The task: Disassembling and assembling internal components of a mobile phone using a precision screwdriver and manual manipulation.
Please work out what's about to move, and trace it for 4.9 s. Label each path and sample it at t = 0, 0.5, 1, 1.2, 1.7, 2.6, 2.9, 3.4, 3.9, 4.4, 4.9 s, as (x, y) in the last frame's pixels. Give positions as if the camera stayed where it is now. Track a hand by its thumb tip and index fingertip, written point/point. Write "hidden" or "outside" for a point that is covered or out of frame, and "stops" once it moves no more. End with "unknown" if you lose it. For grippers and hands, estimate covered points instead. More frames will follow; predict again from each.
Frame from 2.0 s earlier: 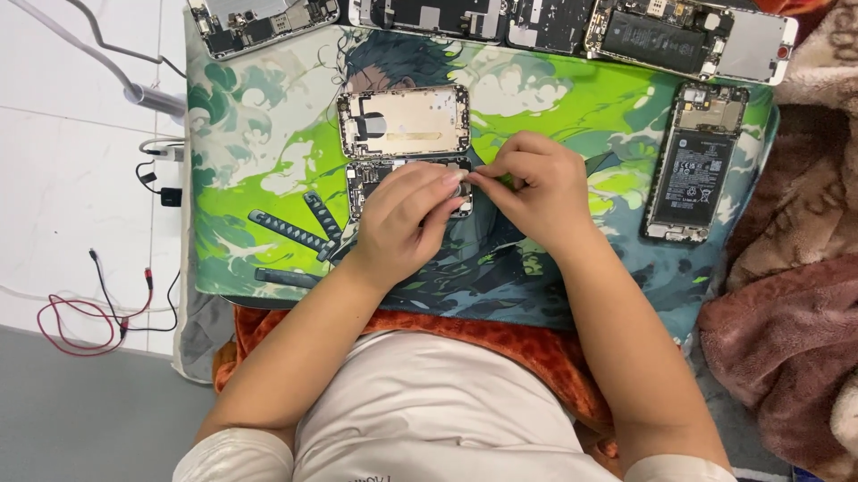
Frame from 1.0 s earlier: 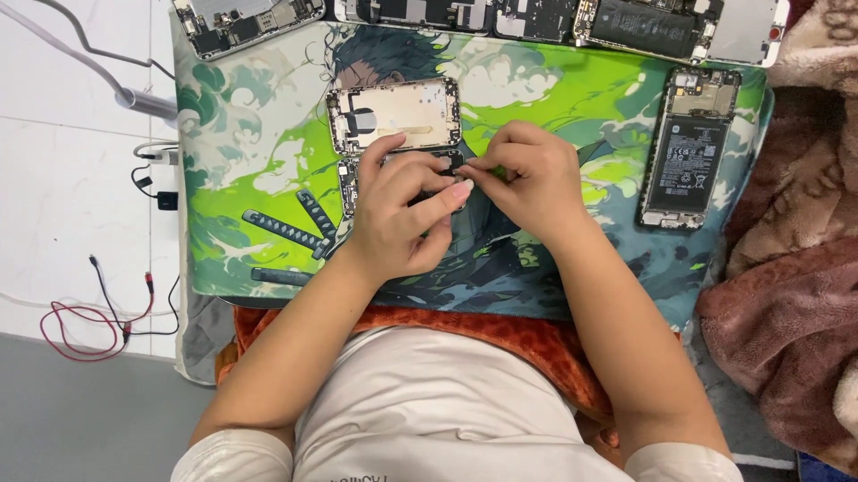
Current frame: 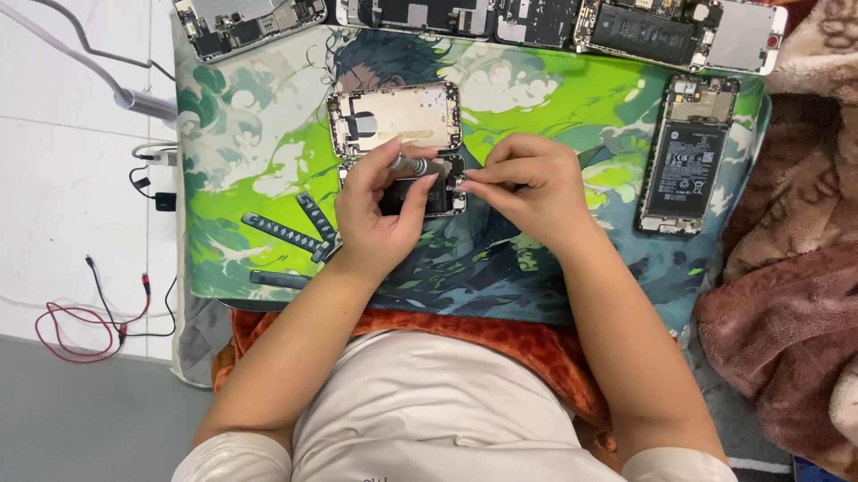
silver precision screwdriver: (422, 167) (434, 177) (438, 174) (440, 176) (429, 173) (448, 180) (445, 179) (439, 176) (433, 172) (451, 183) (448, 183)
left hand: (429, 177)/(395, 139) (441, 183)/(415, 152) (449, 181)/(423, 151) (452, 183)/(426, 153) (441, 180)/(413, 153) (458, 187)/(452, 158) (460, 213)/(496, 200) (466, 215)/(491, 193) (441, 181)/(421, 146) (460, 189)/(457, 159) (451, 190)/(448, 165)

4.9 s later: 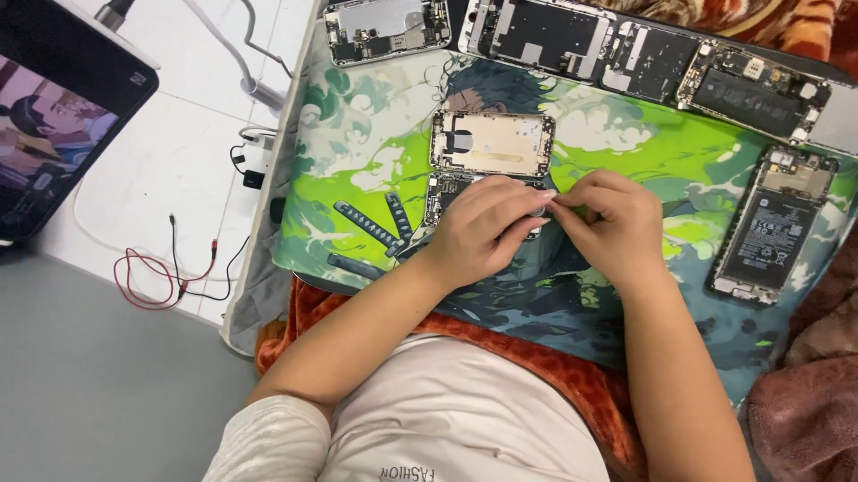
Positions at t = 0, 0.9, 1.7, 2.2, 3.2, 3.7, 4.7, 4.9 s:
silver precision screwdriver: (541, 206) (536, 204) (521, 194) (528, 190) (548, 194) (533, 194) (521, 179) (516, 176)
left hand: (542, 213)/(550, 189) (543, 212)/(545, 183) (527, 202)/(506, 167) (532, 196)/(525, 167) (534, 221)/(582, 205) (534, 203)/(535, 177) (527, 189)/(505, 150) (521, 188)/(489, 144)

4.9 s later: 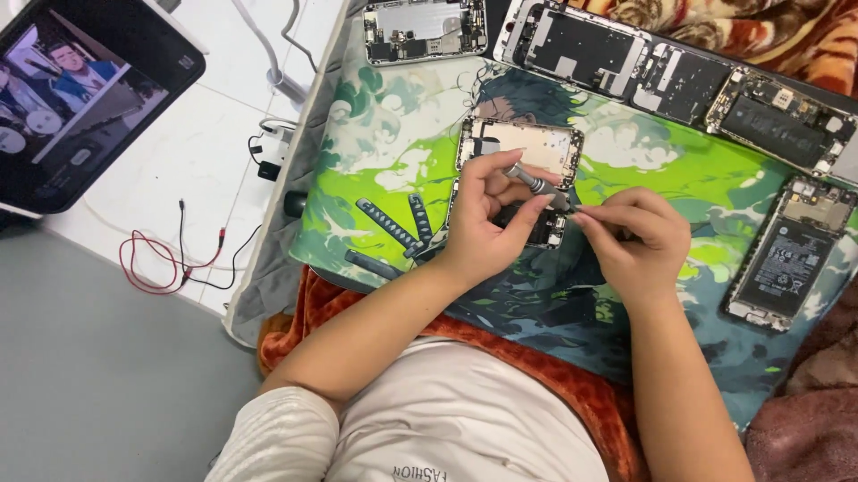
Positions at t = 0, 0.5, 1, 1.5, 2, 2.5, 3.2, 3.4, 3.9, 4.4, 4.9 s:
silver precision screwdriver: (540, 186) (542, 187) (549, 201) (513, 174) (478, 148) (385, 141) (407, 149) (409, 149) (426, 127) (587, 102) (576, 103)
left hand: (544, 199)/(518, 153) (545, 197)/(517, 158) (555, 210)/(536, 172) (568, 235)/(596, 238) (477, 151)/(436, 115) (377, 137)/(336, 107) (409, 154)/(368, 113) (410, 153)/(371, 114) (433, 139)/(393, 87) (581, 123)/(595, 54) (553, 92)/(558, 51)
right hand: (583, 206)/(585, 205) (578, 210)/(583, 206) (570, 217)/(574, 214) (575, 214)/(573, 233) (585, 205)/(581, 203) (593, 190)/(601, 190) (518, 165)/(528, 156) (519, 164)/(529, 157) (613, 128)/(600, 136) (581, 147)/(588, 139) (608, 139)/(622, 131)

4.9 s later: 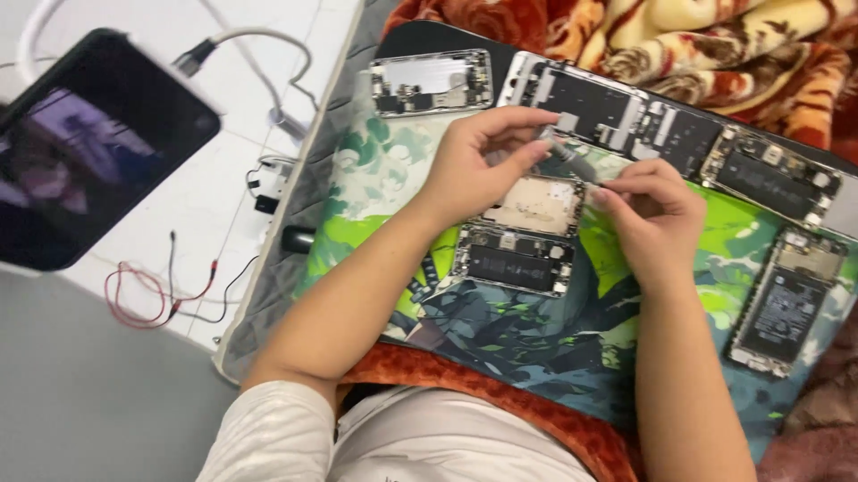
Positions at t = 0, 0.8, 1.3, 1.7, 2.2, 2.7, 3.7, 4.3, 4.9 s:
silver precision screwdriver: (568, 158) (568, 149) (578, 149) (573, 150) (578, 155) (571, 148) (561, 170) (579, 184) (575, 181)
left hand: (549, 149)/(552, 117) (542, 147)/(550, 129) (547, 146)/(553, 127) (544, 147)/(551, 127) (548, 145)/(553, 125) (553, 138)/(569, 94) (556, 188)/(579, 126) (580, 195)/(602, 147) (572, 191)/(597, 143)
right hand: (594, 192)/(606, 185) (669, 158)/(619, 187) (652, 162)/(623, 174) (625, 175)/(619, 184) (654, 165)/(612, 195) (582, 188)/(584, 192) (562, 223)/(568, 205) (564, 210)/(574, 203) (562, 213)/(573, 197)

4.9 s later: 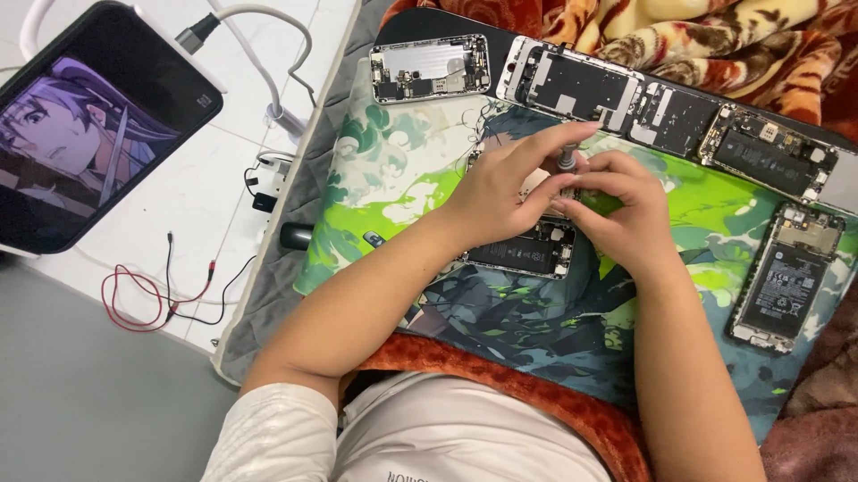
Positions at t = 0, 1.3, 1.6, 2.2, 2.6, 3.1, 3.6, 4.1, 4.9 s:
silver precision screwdriver: (567, 162) (545, 139) (545, 138) (548, 136) (549, 135) (549, 138) (547, 135) (536, 135) (536, 138)
left hand: (565, 174)/(588, 122) (548, 155)/(538, 90) (549, 154)/(539, 89) (555, 155)/(545, 88) (555, 156)/(545, 88) (555, 156)/(547, 91) (553, 155)/(540, 88) (543, 149)/(522, 87) (542, 152)/(524, 90)

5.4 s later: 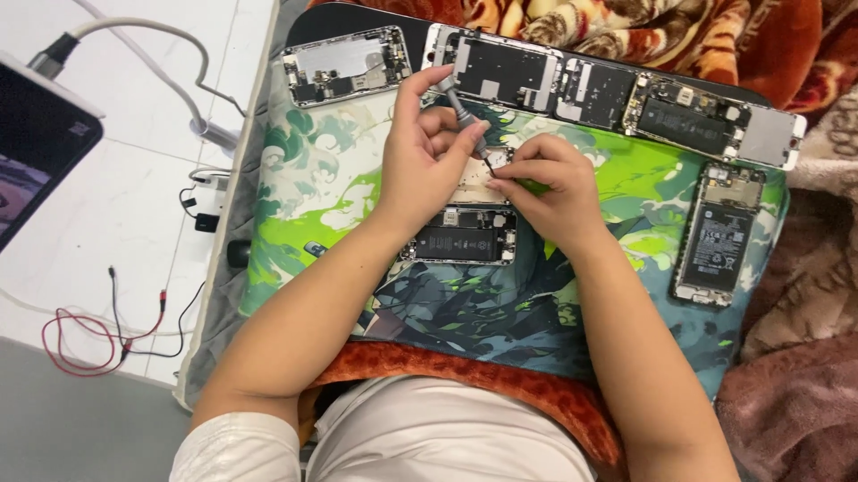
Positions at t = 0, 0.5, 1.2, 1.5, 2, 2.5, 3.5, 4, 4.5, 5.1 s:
silver precision screwdriver: (466, 120) (459, 117) (460, 120) (459, 121) (459, 121) (460, 122) (481, 154) (491, 215) (493, 219) (496, 220)
left hand: (477, 135)/(446, 74) (470, 129)/(438, 67) (469, 133)/(438, 72) (469, 132)/(438, 72) (468, 133)/(435, 71) (469, 134)/(436, 73) (494, 174)/(480, 117) (498, 228)/(493, 193) (499, 233)/(497, 198) (528, 264)/(537, 237)
right hand: (495, 186)/(498, 173) (496, 185)/(491, 170) (494, 184)/(490, 176) (495, 184)/(489, 175) (491, 185)/(493, 174) (495, 185)/(492, 175) (541, 153)/(543, 150) (531, 186)/(537, 184) (512, 218)/(535, 206) (509, 218)/(532, 207)

